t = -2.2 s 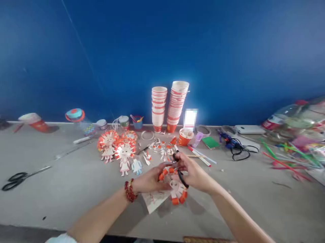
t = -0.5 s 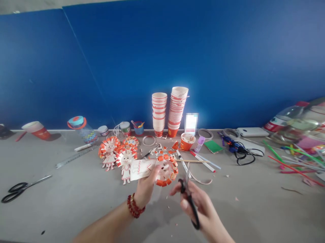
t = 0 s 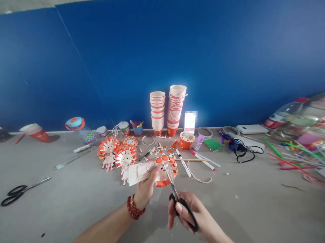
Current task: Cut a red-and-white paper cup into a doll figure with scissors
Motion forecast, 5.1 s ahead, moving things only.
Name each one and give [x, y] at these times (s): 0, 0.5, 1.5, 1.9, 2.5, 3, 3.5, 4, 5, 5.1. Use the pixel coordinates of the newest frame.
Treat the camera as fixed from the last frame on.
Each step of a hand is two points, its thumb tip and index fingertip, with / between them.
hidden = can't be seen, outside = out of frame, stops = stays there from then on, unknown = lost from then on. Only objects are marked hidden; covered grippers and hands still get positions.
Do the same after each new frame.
red-and-white paper cup doll: [154, 171] [155, 174] [160, 177] [160, 177] [160, 176] [160, 175] [159, 175] stops
black-handled scissors: [176, 194] [175, 193] [177, 193] [178, 194] [179, 193] [179, 193] [179, 193] [183, 194] [186, 201] [186, 201]
left hand: [157, 169]/[161, 163] [160, 171]/[166, 168] [162, 175]/[164, 172] [162, 175]/[164, 172] [161, 175]/[163, 171] stops
right hand: [174, 203]/[170, 214] [171, 200]/[169, 210] [177, 203]/[173, 211] [181, 202]/[174, 211] [180, 201]/[175, 211] [180, 201]/[177, 215] [179, 201]/[178, 214] [188, 206]/[179, 215] [189, 213]/[187, 227] [188, 211]/[186, 226]

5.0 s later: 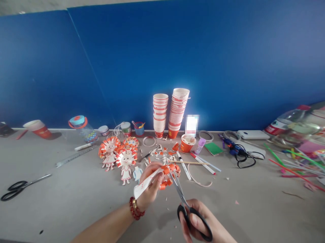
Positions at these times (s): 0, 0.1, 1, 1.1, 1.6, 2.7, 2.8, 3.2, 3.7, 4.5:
red-and-white paper cup doll: [159, 175] [160, 175] [161, 177] [161, 177] [160, 178] [160, 177] [160, 177] [157, 170] [156, 169] [170, 178]
black-handled scissors: [186, 205] [186, 205] [184, 202] [184, 202] [184, 202] [184, 203] [186, 203] [196, 181] [182, 172] [189, 159]
right hand: [189, 217]/[186, 231] [188, 214]/[185, 230] [186, 211]/[188, 231] [185, 210]/[189, 231] [185, 209]/[189, 226] [190, 215]/[190, 228] [195, 219]/[191, 229] [192, 183]/[189, 185] [171, 174]/[172, 165] [182, 167]/[181, 157]

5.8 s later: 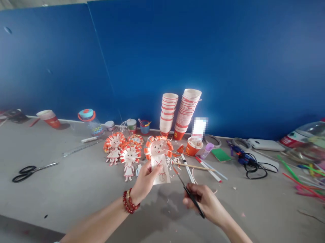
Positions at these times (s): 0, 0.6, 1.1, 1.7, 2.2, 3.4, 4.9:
black-handled scissors: [189, 192] [179, 188] [181, 189] [181, 189] stops
right hand: [180, 200]/[187, 202] [176, 193]/[179, 202] [178, 194]/[185, 205] [177, 193]/[186, 205] [177, 195]/[189, 206] [177, 197]/[186, 203] [176, 199]/[184, 204]

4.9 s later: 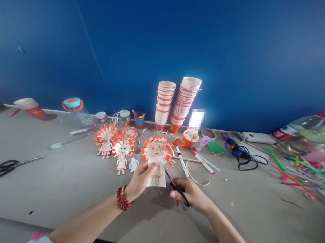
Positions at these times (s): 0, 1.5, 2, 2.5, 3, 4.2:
red-and-white paper cup doll: [157, 160] [153, 155] [153, 155] [156, 159] [154, 157] hidden
black-handled scissors: [174, 186] [212, 111] [208, 129] [201, 158] [181, 182] [174, 186]
left hand: [158, 164]/[158, 171] [154, 158]/[155, 163] [154, 158]/[156, 163] [157, 161]/[160, 165] [155, 162]/[158, 161] unknown
right hand: [170, 194]/[177, 197] [204, 113]/[208, 114] unknown

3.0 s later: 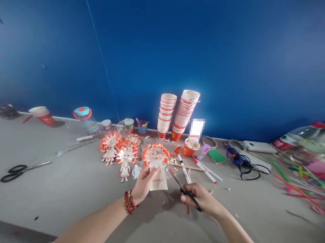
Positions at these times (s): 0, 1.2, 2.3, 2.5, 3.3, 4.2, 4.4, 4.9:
red-and-white paper cup doll: [157, 164] hidden [166, 178] [166, 178] [167, 178] [168, 181] stops
black-handled scissors: [184, 190] [177, 194] [177, 195] [177, 195] [177, 194] [180, 199] stops
right hand: [180, 197]/[190, 202] [175, 201]/[178, 208] [175, 204]/[181, 207] [175, 204]/[180, 207] [177, 204]/[177, 208] [179, 204]/[173, 208] stops

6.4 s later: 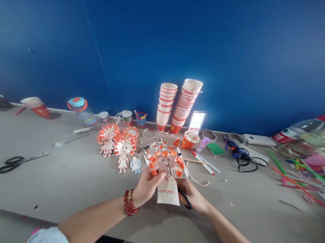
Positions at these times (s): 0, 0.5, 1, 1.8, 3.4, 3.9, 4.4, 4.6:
red-and-white paper cup doll: [167, 175] [167, 176] [168, 175] [165, 169] [167, 171] [159, 164] stops
left hand: [166, 171]/[167, 178] [167, 173]/[168, 178] [166, 172]/[166, 183] [163, 167]/[162, 176] [164, 169]/[167, 173] [158, 162]/[158, 169] [158, 163]/[162, 167] [158, 163]/[162, 164]
right hand: [169, 199]/[167, 198] [168, 200]/[167, 199] [167, 198]/[166, 198] [170, 196]/[169, 198] [170, 195]/[173, 200] [170, 195]/[178, 202] stops

